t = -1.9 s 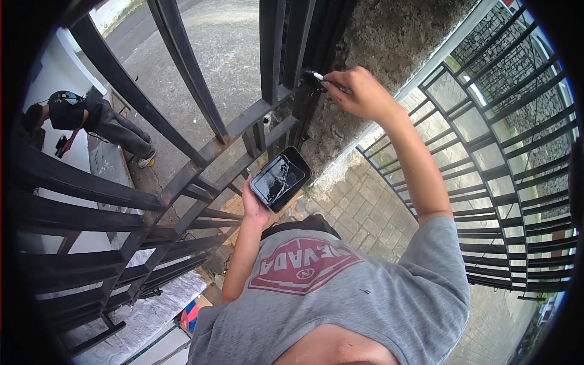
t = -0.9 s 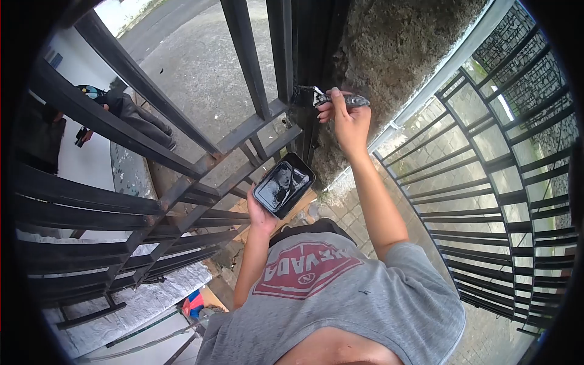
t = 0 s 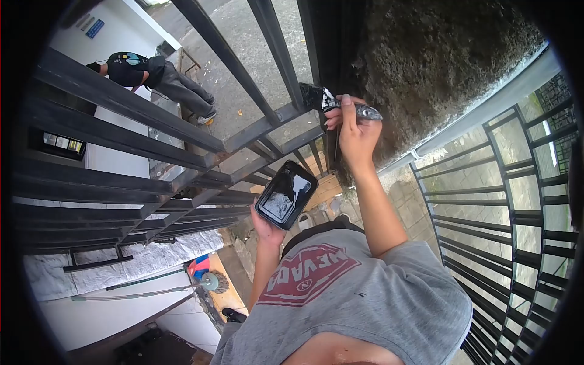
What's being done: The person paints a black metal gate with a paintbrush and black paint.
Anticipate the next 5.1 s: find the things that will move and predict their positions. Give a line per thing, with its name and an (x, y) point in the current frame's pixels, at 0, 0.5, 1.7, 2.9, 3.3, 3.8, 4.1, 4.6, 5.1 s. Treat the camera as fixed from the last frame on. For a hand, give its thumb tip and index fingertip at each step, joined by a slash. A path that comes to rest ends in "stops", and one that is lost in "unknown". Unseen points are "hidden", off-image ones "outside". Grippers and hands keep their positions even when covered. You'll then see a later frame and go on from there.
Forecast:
paintbrush with paint-stained handle: (338, 104) (333, 114) (330, 125) (350, 115) (314, 112) (301, 104) hidden hidden hidden
black rectangular plastic paint tray: (287, 194) (266, 197) (282, 189) (297, 193) (297, 182) (294, 180) (302, 181) stops
left hand: (254, 200)/(273, 188) (238, 210)/(252, 192) (250, 195)/(270, 181) (263, 197)/(283, 185) (264, 176)/(285, 168) (265, 170)/(286, 162) (273, 168)/(296, 160) stops
right hand: (344, 98)/(334, 105) (330, 113)/(330, 113) (333, 132)/(333, 116) (347, 119)/(347, 106) (313, 120)/(315, 105) (301, 118)/(302, 99) unknown

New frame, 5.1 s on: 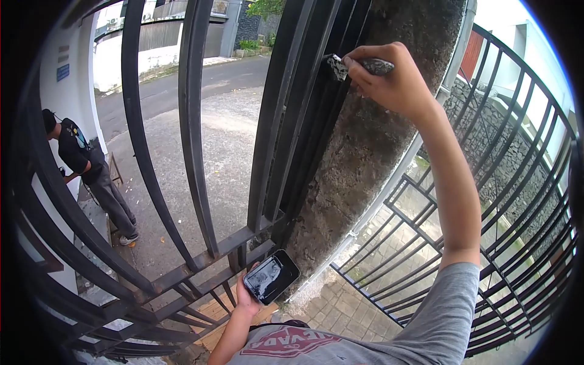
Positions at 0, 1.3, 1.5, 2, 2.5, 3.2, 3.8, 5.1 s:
paintbrush with paint-stained handle: (351, 68) (336, 100) (330, 109) (329, 112) (374, 43) outside outside outside
right hand: (345, 66)/(344, 60) (335, 92)/(336, 90) (326, 112)/(328, 109) (326, 119)/(324, 112) (374, 32)/(370, 36) outside outside unknown

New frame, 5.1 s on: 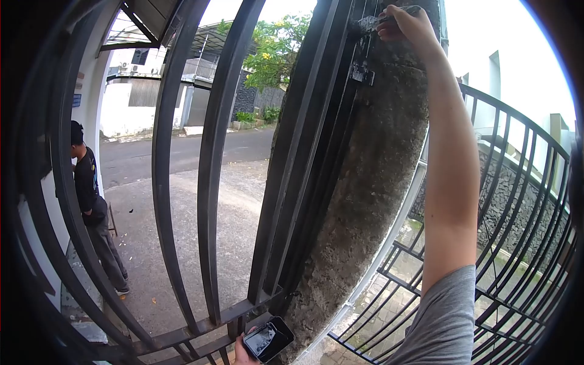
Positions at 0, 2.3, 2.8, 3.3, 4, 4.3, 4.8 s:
paintbrush with paint-stained handle: (381, 20) outside (384, 6) (390, 11) (383, 11) (375, 4) (372, 1)
black rectangular plastic paint tray: (268, 339) hidden hidden hidden (253, 347) (252, 347) hidden
right hand: (388, 6)/(384, 20) outside (393, 5)/(385, 9) (397, 7)/(388, 10) (388, 6)/(378, 8) (381, 3)/(374, 4) outside/(365, 1)

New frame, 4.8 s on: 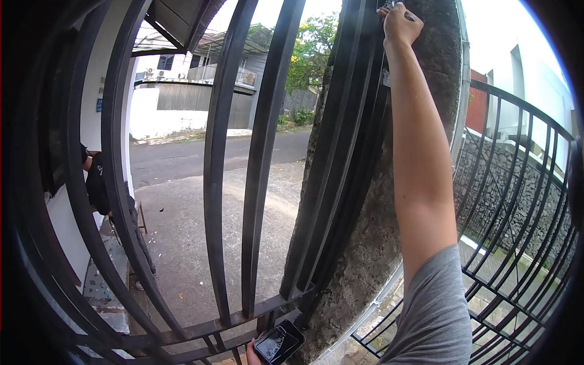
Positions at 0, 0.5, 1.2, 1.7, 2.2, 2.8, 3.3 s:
paintbrush with paint-stained handle: (394, 7) (395, 13) (405, 18) (400, 15) (402, 4) (406, 25) hidden
right hand: (398, 4)/(388, 8) (400, 12)/(391, 14) (411, 14)/(403, 16) (404, 10)/(396, 12) (407, 1)/(395, 7) (411, 20)/(404, 23) (415, 24)/(405, 24)

